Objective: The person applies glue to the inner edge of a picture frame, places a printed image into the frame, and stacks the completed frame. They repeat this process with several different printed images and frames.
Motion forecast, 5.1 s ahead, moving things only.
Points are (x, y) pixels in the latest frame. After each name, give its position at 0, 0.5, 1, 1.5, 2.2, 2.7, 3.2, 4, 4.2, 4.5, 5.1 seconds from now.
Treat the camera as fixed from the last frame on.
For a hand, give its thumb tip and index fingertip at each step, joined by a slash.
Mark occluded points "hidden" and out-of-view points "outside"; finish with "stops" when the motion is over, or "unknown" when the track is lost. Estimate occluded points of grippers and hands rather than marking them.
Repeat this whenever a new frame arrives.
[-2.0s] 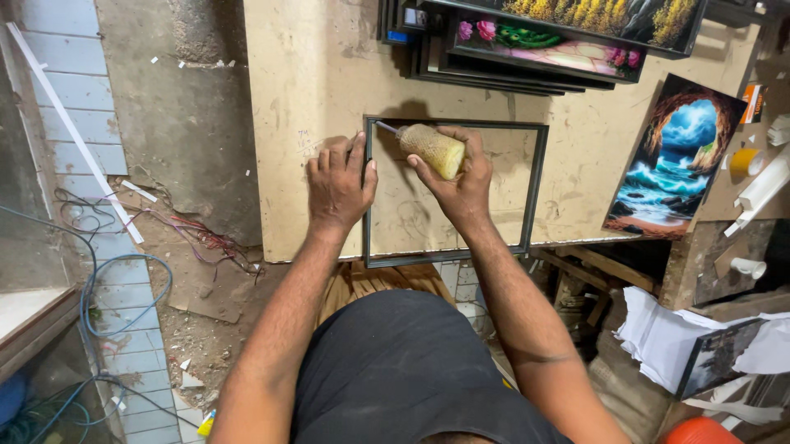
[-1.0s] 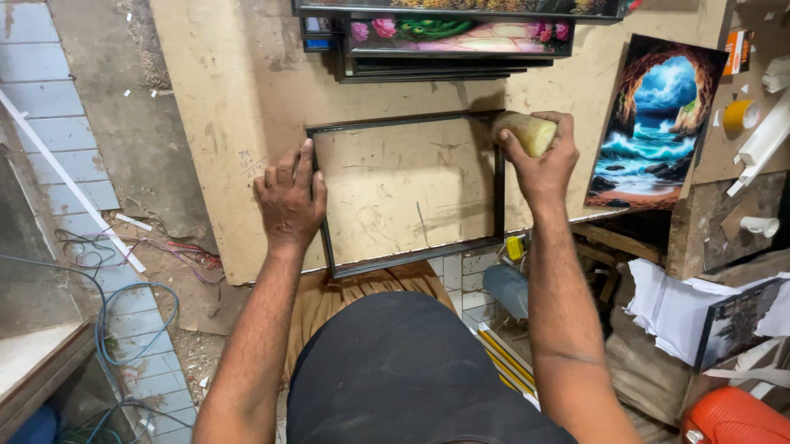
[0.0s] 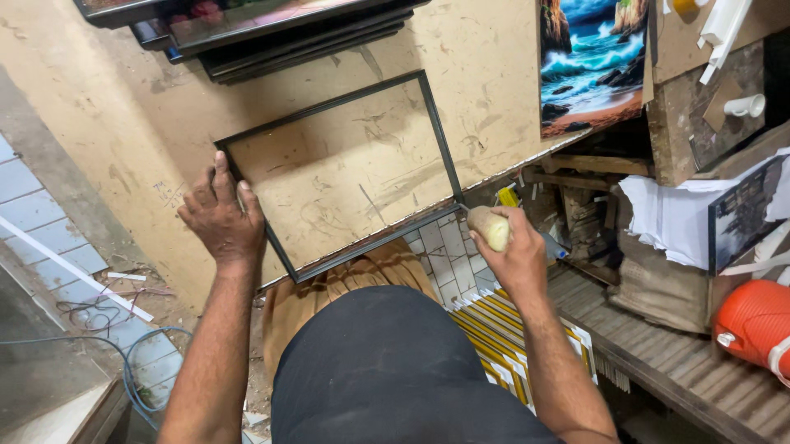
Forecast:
glue squeeze bottle: (488, 227) (331, 163) (283, 153) (318, 263) (440, 215) (506, 193) (500, 87) (490, 92) stops
sea cave print: (592, 52) (592, 52) (592, 52) (592, 52) (592, 52) (592, 52) (592, 52) (590, 37) (610, 38) (665, 23) (380, 178)
left hand: (244, 186)/(218, 154) (237, 184)/(215, 154) (237, 182)/(214, 153) (238, 181)/(216, 154) (243, 182)/(223, 156) (245, 174)/(226, 149) (422, 208)/(394, 187) (430, 225)/(409, 198) (434, 214)/(409, 186) (442, 185)/(423, 163) (308, 246)/(279, 219)
right hand: (473, 233)/(498, 210) (311, 178)/(333, 143) (255, 171)/(271, 131) (313, 277)/(302, 250) (425, 231)/(440, 201) (496, 204)/(513, 172) (505, 89)/(520, 87) (594, 108)/(587, 120) (631, 102)/(625, 104) (701, 93)/(732, 61) (488, 187)/(491, 151)

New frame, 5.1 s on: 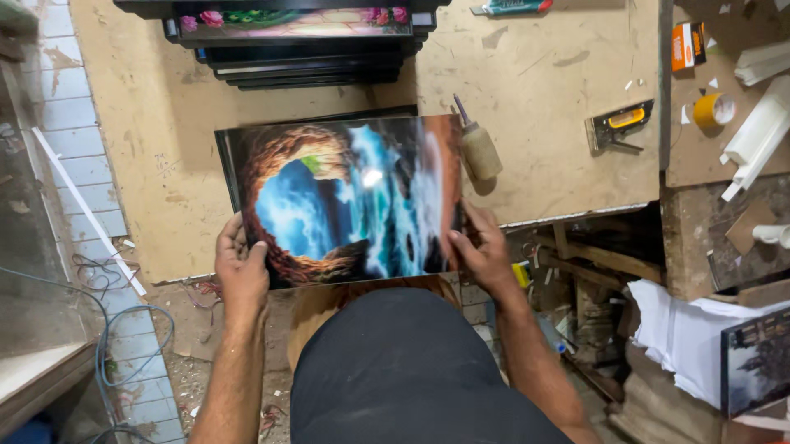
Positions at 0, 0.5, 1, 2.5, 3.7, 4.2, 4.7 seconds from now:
black picture frame: (323, 192) (323, 192) (323, 187) (322, 192) (355, 208) (378, 216) outside
sea cave print: (352, 200) (327, 192) (323, 187) (322, 192) (355, 209) (378, 217) outside
left hand: (265, 242)/(247, 211) (258, 234)/(234, 206) (261, 234)/(215, 204) (259, 170)/(229, 138) (310, 299)/(307, 290) (319, 327)/(312, 301) (199, 103)/(189, 74)
right hand: (454, 235)/(463, 201) (419, 206)/(427, 176) (422, 200)/(433, 168) (398, 153)/(405, 124) (422, 289)/(416, 276) (451, 306)/(447, 282) (435, 94)/(427, 67)

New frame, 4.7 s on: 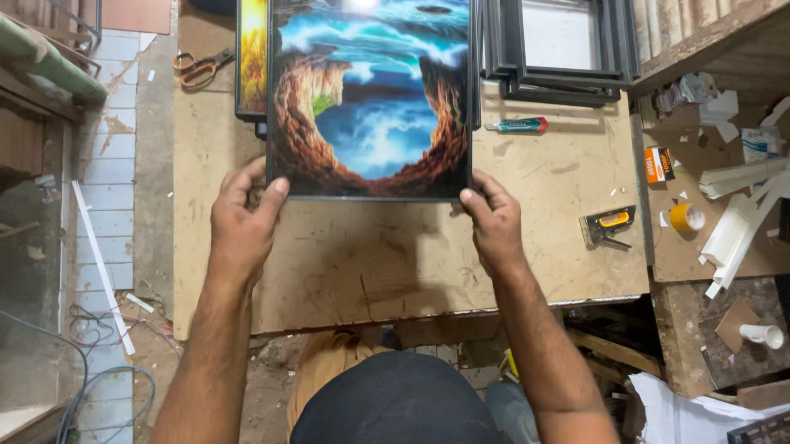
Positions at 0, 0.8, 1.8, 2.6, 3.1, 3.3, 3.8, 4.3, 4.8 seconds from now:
glue squeeze bottle: (490, 237) (490, 237) (490, 237) (490, 237) (489, 237) (489, 240) (361, 238) (308, 223) (332, 221)
black picture frame: (369, 80) (366, 107) stops
sea cave print: (369, 80) (366, 107) stops
black picture frame: (562, 27) (562, 27) (759, 78) (356, 268) (347, 267) stops
left hand: (282, 186)/(276, 163) (220, 143)/(212, 136) (338, 232)/(336, 222) (275, 292)/(255, 281) (275, 274)/(247, 268) (270, 252)/(245, 233) (267, 253)/(252, 227) stops
right hand: (465, 192)/(459, 171) (511, 80)/(525, 75) outside (455, 320)/(457, 306) (470, 242)/(511, 218) (472, 237)/(503, 223) (339, 245)/(360, 218) (283, 233)/(301, 203) (309, 227)/(323, 203)

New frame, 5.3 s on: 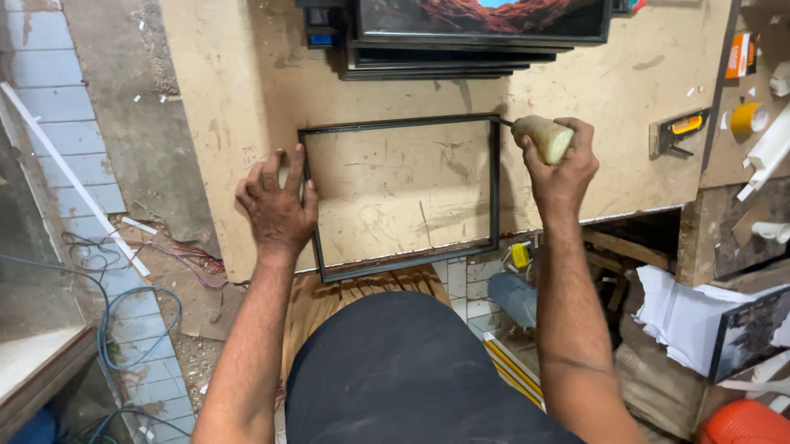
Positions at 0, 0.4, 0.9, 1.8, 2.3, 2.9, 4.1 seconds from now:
glue squeeze bottle: (543, 137) (504, 209) (523, 274) (374, 150) (378, 154) (376, 278) (572, 240)
black picture frame: (405, 196) (390, 193) (388, 192) (433, 177) (437, 173) (434, 173) (392, 179)
left hand: (310, 186)/(299, 147) (307, 185)/(299, 147) (313, 183)/(303, 143) (323, 174)/(313, 144) (323, 174)/(314, 144) (323, 174)/(313, 145) (317, 174)/(308, 140)
right hand: (524, 138)/(559, 123) (501, 206)/(523, 192) (510, 279)/(542, 257) (358, 167)/(381, 134) (358, 170)/(380, 137) (375, 290)/(364, 265) (562, 245)/(594, 230)

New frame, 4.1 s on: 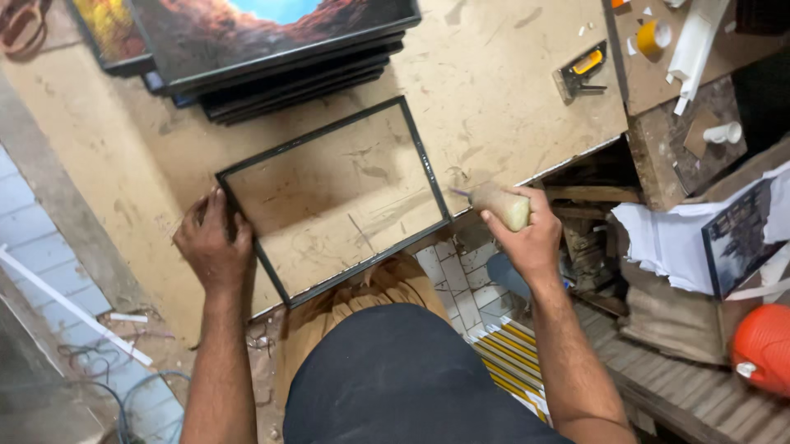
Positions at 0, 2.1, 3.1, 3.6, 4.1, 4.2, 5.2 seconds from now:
glue squeeze bottle: (500, 206) (492, 134) stops
black picture frame: (338, 200) (311, 200) stops
moon and tree print: hidden hidden hidden hidden outside outside (752, 142)
castle print with white back: (741, 237) (778, 234) hidden hidden outside outside (760, 147)
left hand: (238, 220)/(217, 192) (419, 187)/(414, 172) (491, 181)/(482, 164) (474, 193)/(467, 182) (540, 182)/(539, 169) (628, 169)/(632, 156) outside
right hand: (484, 214)/(510, 191) (709, 242)/(727, 244) unknown

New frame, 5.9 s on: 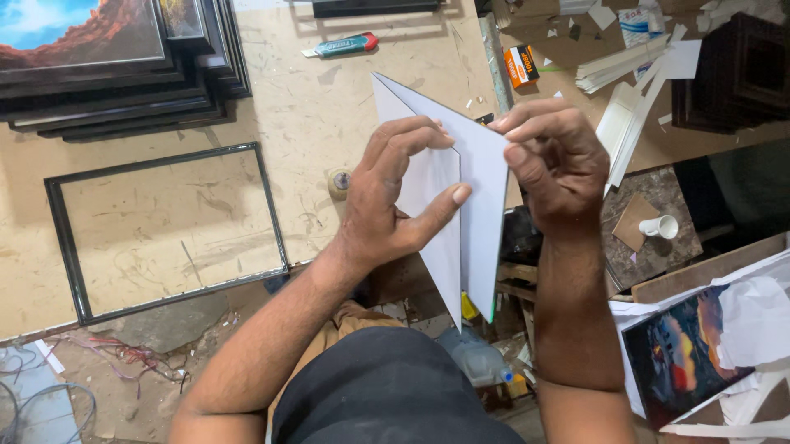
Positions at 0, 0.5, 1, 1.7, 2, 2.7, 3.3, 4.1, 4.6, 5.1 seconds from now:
black picture frame: (170, 232) (170, 232) (170, 232) (170, 232) (170, 232) (170, 232) (204, 230) (208, 228) (188, 228) (188, 229)
moon and tree print: (422, 203) (379, 188) (102, 281) (127, 299) (161, 279) (174, 230) (181, 228) (187, 227) (152, 225) (152, 227)
castle print with white back: (469, 197) (518, 199) (484, 160) (434, 134) stops
left hand: (461, 186)/(442, 138) (383, 238)/(361, 186) outside outside (50, 312)/(38, 283) (94, 301)/(74, 272) (114, 304)/(83, 273) (99, 309)/(80, 287) (98, 208)/(46, 174) (101, 202)/(39, 168)
right hand: (509, 148)/(520, 135) (565, 233)/(568, 232) (532, 194)/(529, 186) (390, 224)/(395, 219) (277, 277)/(283, 253) (272, 247)/(278, 219) (281, 248)/(280, 217) (292, 267)/(301, 251) (224, 165)/(216, 136) (224, 158)/(224, 136)

